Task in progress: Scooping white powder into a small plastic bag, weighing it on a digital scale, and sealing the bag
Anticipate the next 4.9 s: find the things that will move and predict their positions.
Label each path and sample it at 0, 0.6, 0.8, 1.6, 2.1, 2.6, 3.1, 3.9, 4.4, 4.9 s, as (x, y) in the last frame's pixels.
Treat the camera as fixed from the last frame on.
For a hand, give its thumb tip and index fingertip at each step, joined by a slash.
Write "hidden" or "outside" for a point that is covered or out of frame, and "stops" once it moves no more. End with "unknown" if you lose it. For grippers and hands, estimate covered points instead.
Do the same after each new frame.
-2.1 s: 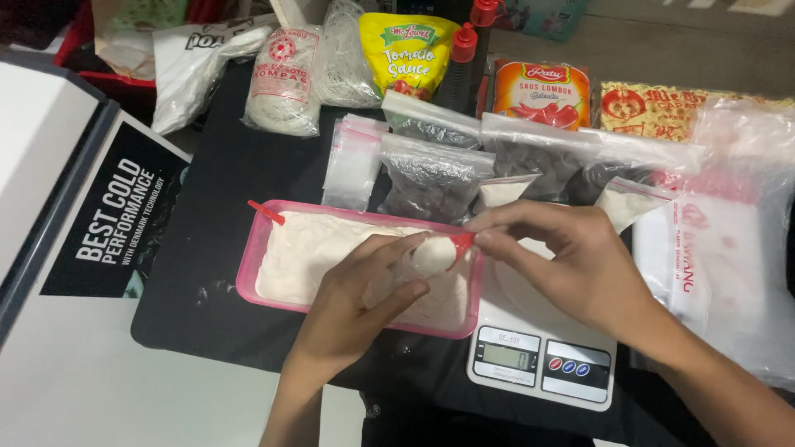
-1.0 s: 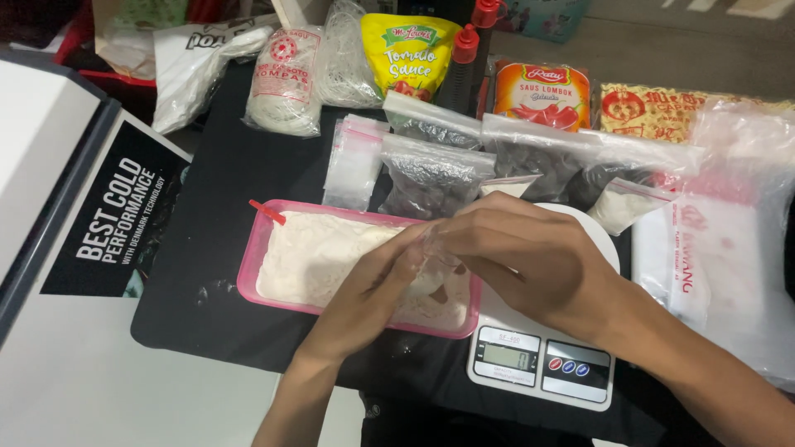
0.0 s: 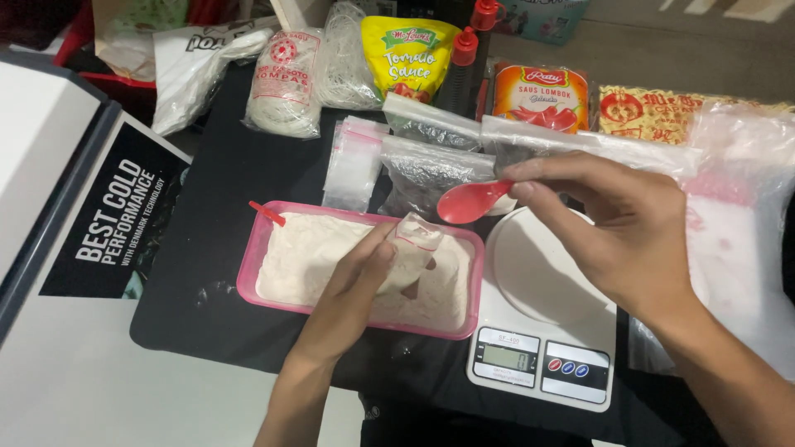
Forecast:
small clear zip bag of white powder: (407, 255) (368, 255) (373, 254) (378, 251) (386, 259) (375, 249) (396, 257) (407, 261) stops
red plastic spoon: (494, 192) (436, 253) (437, 258) (457, 258) (483, 259) (480, 258) (488, 248) (444, 243) (418, 244) (421, 244)
left hand: (392, 241)/(426, 241) (331, 235)/(408, 235) (340, 233)/(400, 222) (388, 260)/(385, 220) (394, 272)/(381, 232) (369, 251)/(363, 207) (399, 265)/(392, 211) (414, 272)/(413, 216) (396, 254)/(405, 205) (392, 254)/(405, 208)
right hand: (516, 193)/(516, 176) (451, 268)/(431, 251) (450, 265)/(427, 248) (474, 259)/(462, 247) (498, 259)/(488, 250) (496, 259)/(485, 250) (505, 248)/(497, 240) (461, 246)/(448, 231) (454, 263)/(432, 254) (465, 265)/(444, 252)

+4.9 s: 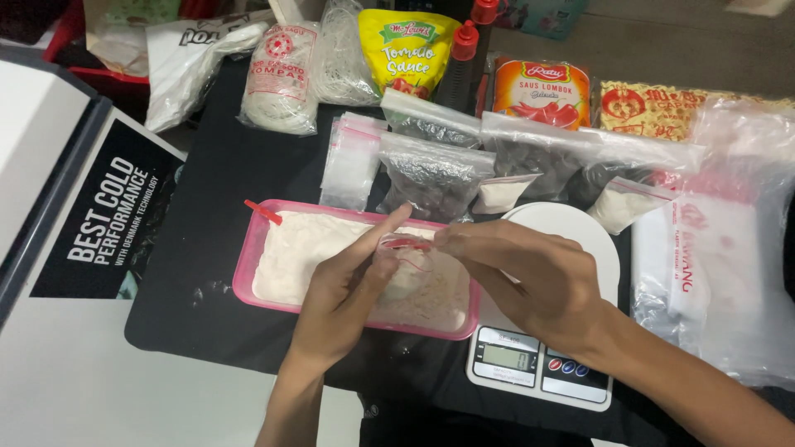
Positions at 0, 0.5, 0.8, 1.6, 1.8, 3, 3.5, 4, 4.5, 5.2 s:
small clear zip bag of white powder: (405, 264) (390, 252) (391, 251) (419, 246) (416, 244) (417, 249) (404, 245) (417, 247) (412, 247) (420, 247)
red plastic spoon: (420, 245) (453, 246) (439, 264) stops
left hand: (390, 255)/(403, 207) (380, 251)/(384, 205) (380, 249)/(389, 203) (402, 255)/(399, 232) (396, 249)/(398, 244) (407, 255)/(405, 245) (371, 238)/(376, 243) (405, 255)/(406, 242) (383, 252)/(383, 252) (401, 259)/(403, 238)
right hand: (465, 266)/(444, 253) (474, 246)/(461, 231) (454, 259)/(438, 242) (445, 257)/(437, 254) (440, 251)/(428, 249) (433, 249)/(429, 252) (437, 243)/(434, 233) (435, 247)/(431, 240) (439, 244)/(437, 240) (446, 245)/(441, 239)

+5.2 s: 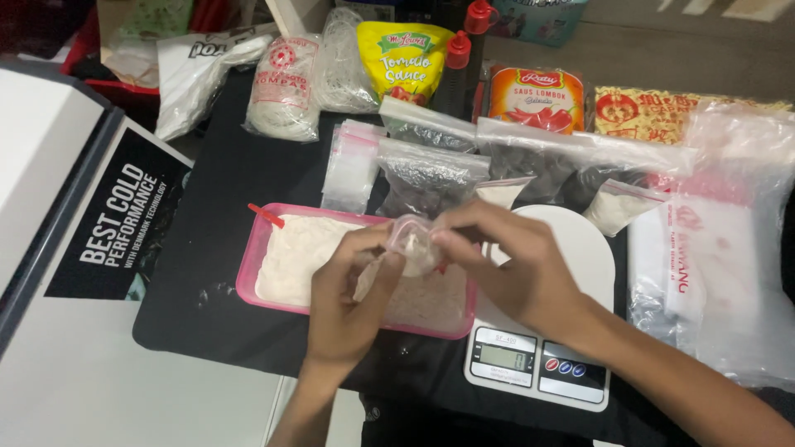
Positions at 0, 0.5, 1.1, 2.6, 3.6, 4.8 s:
small clear zip bag of white powder: (414, 246) (412, 241) (397, 270) (368, 239) (357, 249) (358, 250)
red plastic spoon: (442, 267) hidden hidden (427, 269) (405, 265) (408, 268)
left hand: (395, 257)/(398, 238) (426, 270)/(424, 244) (433, 279)/(422, 265) (368, 237)/(384, 244) (369, 257)/(368, 235) (372, 258)/(367, 236)
right hand: (437, 243)/(433, 238) (444, 249)/(420, 206) (421, 277)/(420, 268) (441, 273)/(422, 264) (411, 262)/(410, 252) (412, 264)/(404, 264)

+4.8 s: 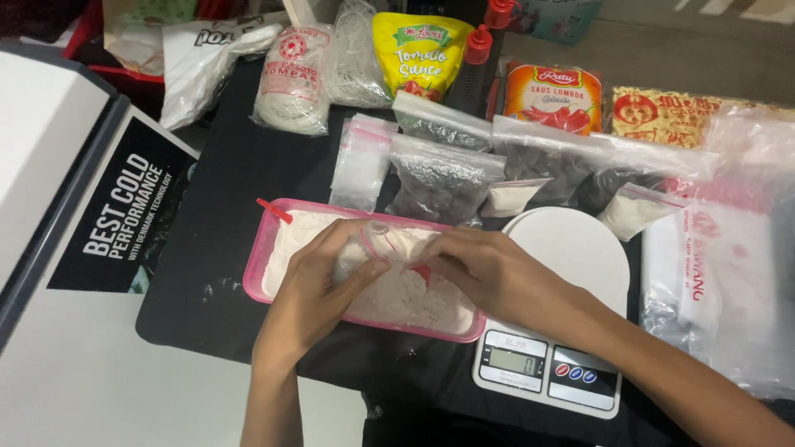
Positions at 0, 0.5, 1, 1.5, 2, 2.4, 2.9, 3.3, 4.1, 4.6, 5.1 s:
small clear zip bag of white powder: (370, 250) (377, 252) (408, 263) (408, 263) (413, 256) (404, 254) (360, 243) (405, 256) (429, 241) stops
red plastic spoon: (422, 269) (465, 243) (475, 232) (443, 253) (437, 244) (451, 230) (441, 270) (453, 269) stops
left hand: (385, 258)/(379, 236) (398, 262)/(390, 236) (436, 276)/(424, 248) (423, 267)/(434, 246) (415, 249)/(437, 251) (406, 249)/(423, 252) (346, 228)/(384, 237) (384, 238)/(415, 193) (405, 251)/(405, 245) (390, 241)/(395, 241) (391, 239)/(393, 238)
right hand: (426, 266)/(417, 266) (483, 233)/(475, 233) (497, 228)/(487, 220) (462, 261)/(439, 245) (463, 266)/(448, 248) (482, 239)/(476, 221) (453, 281)/(436, 265) (444, 257)/(430, 232) (450, 245)/(449, 236) (458, 237)/(456, 233) (461, 233)/(458, 230)

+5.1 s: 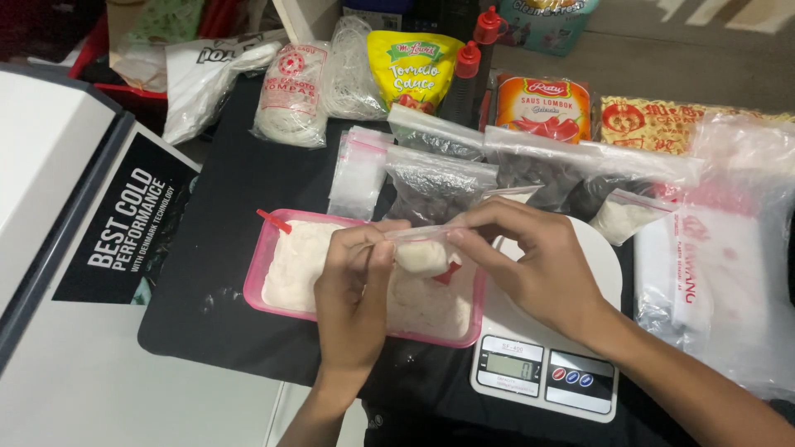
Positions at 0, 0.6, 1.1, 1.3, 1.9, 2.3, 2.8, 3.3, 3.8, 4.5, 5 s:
small clear zip bag of white powder: (421, 251) (422, 249) (417, 266) (412, 264) (367, 239) (344, 238) (339, 244) stops
red plastic spoon: (447, 273) (447, 273) (444, 273) (443, 273) (441, 273) (438, 276) (411, 250) (402, 270) (453, 260) (479, 266) (476, 267)
left hand: (384, 245)/(387, 244) (397, 256)/(400, 252) (393, 267)/(421, 241) (399, 261)/(446, 250) (363, 243)/(389, 242) (340, 240)/(357, 216) (340, 245)/(350, 219) (345, 244)/(348, 214) (342, 249)/(347, 223) (345, 249)/(351, 225) (348, 250)/(354, 226)
right hand: (452, 238)/(450, 235) (438, 250)/(437, 241) (449, 248)/(439, 242) (445, 243)/(436, 237) (445, 263)/(440, 251) (453, 283)/(424, 275) (416, 253)/(416, 256) (398, 274)/(394, 276) (463, 260)/(454, 252) (491, 265)/(486, 262) (489, 269)/(483, 266)

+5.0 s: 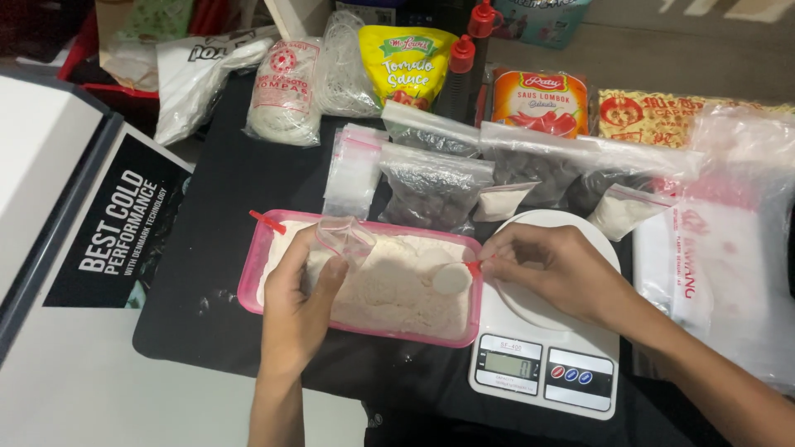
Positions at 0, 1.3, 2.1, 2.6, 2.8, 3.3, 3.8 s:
small clear zip bag of white powder: (338, 250) (383, 267) (400, 274) (399, 272) (389, 271) (338, 272) (391, 286)
red plastic spoon: (472, 268) (480, 251) (429, 261) (418, 267) (439, 243) (439, 284) (439, 284)
left hand: (341, 253)/(348, 228) (398, 281)/(400, 247) (410, 281)/(422, 254) (399, 265)/(417, 265) (385, 271)/(399, 258) (305, 271)/(331, 230) (353, 278)/(377, 265)
right hand: (485, 270)/(480, 267) (497, 251)/(496, 249) (450, 274)/(432, 259) (462, 292)/(443, 261) (493, 256)/(480, 243) (442, 278)/(426, 257) (421, 262)/(418, 263)

